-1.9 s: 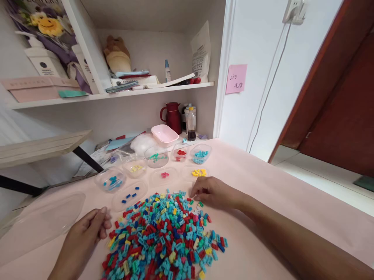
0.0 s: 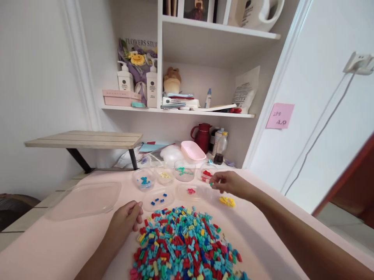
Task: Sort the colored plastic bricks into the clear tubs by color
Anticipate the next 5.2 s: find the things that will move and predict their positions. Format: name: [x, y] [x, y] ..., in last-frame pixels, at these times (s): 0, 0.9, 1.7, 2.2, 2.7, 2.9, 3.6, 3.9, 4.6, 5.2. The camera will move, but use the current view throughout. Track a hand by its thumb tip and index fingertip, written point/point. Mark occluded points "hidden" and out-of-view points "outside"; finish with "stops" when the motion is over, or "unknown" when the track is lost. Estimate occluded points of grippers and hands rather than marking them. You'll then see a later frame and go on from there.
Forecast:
green brick: hidden hidden [217, 221] [226, 220] [219, 220] [203, 180] hidden hidden hidden hidden
right hand: [213, 188]/[212, 187] [221, 212]/[218, 212] [222, 230]/[224, 228] [233, 225]/[226, 220] [224, 219]/[221, 219] [208, 183]/[205, 183] [220, 208]/[215, 210] [217, 215]/[207, 209] [215, 218]/[206, 214] [214, 223]/[206, 218]

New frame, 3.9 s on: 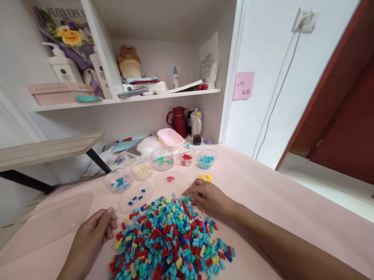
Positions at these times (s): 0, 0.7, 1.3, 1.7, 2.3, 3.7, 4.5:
right hand: [193, 197]/[184, 195] [192, 201]/[184, 200] [192, 206]/[184, 204] [194, 202]/[187, 204] [207, 202]/[200, 202] [185, 176]/[183, 179] [198, 203]/[194, 201]

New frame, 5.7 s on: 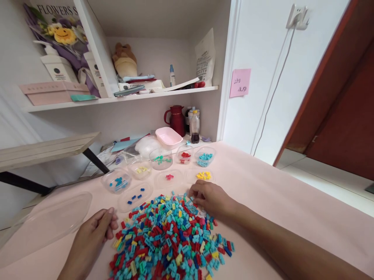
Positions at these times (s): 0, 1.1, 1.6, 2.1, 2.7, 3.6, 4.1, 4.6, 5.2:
dark blue brick: hidden hidden hidden hidden hidden [202, 215] [202, 215] [203, 217] [213, 218]
right hand: [198, 201]/[191, 199] [202, 166]/[200, 168] unknown

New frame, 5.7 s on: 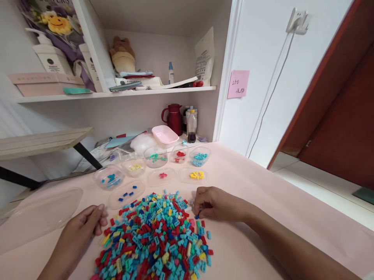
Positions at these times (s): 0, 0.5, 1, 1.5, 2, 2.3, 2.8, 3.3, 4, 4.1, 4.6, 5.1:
dark blue brick: [197, 216] [195, 206] [160, 196] [134, 188] stops
teal blue brick: [203, 223] [203, 223] [203, 223] [203, 223] [203, 223] [203, 223] [193, 212] [194, 204] [194, 187] [194, 187] [158, 184] hidden
left hand: [107, 207]/[106, 220] [103, 207]/[103, 221] [94, 211]/[99, 223] [94, 211]/[100, 222] [99, 208]/[100, 219] [103, 206]/[102, 216] [103, 206]/[104, 215] [102, 208]/[103, 218] [102, 207]/[102, 218] [103, 206]/[104, 216] [96, 209]/[99, 221] [90, 209]/[95, 223]
right hand: [203, 218]/[197, 218] [196, 206]/[198, 210] [151, 201]/[153, 202] [127, 192]/[129, 193] [193, 186]/[191, 189] [213, 220]/[201, 211] [204, 217]/[198, 215] [196, 206]/[196, 204] [198, 189]/[196, 184] [197, 192]/[196, 186] [159, 184]/[164, 179] [99, 169]/[105, 163]

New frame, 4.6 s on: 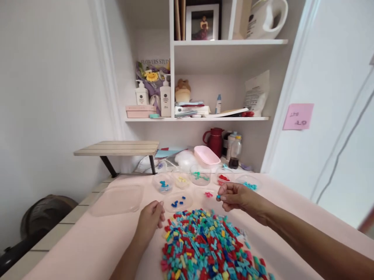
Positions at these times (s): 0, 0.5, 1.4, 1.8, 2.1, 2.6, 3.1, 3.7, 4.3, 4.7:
light blue brick: hidden hidden hidden hidden hidden hidden [274, 271] [285, 269] [276, 265] hidden
right hand: [220, 198]/[221, 195] [168, 172]/[171, 168] outside/[276, 275] outside/[273, 272] [279, 273]/[265, 262] outside/[266, 267] [287, 279]/[281, 278] outside/[270, 257] [285, 269]/[270, 267] [282, 260]/[276, 258]

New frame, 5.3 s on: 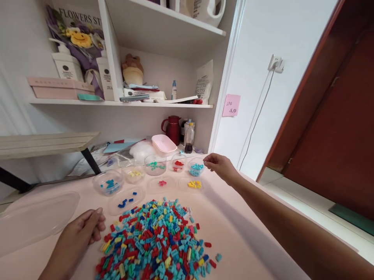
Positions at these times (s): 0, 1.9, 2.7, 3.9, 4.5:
right hand: [206, 165]/[205, 164] [206, 156]/[205, 155] [231, 272]/[209, 269] [205, 214]/[198, 217] [201, 213]/[195, 213]

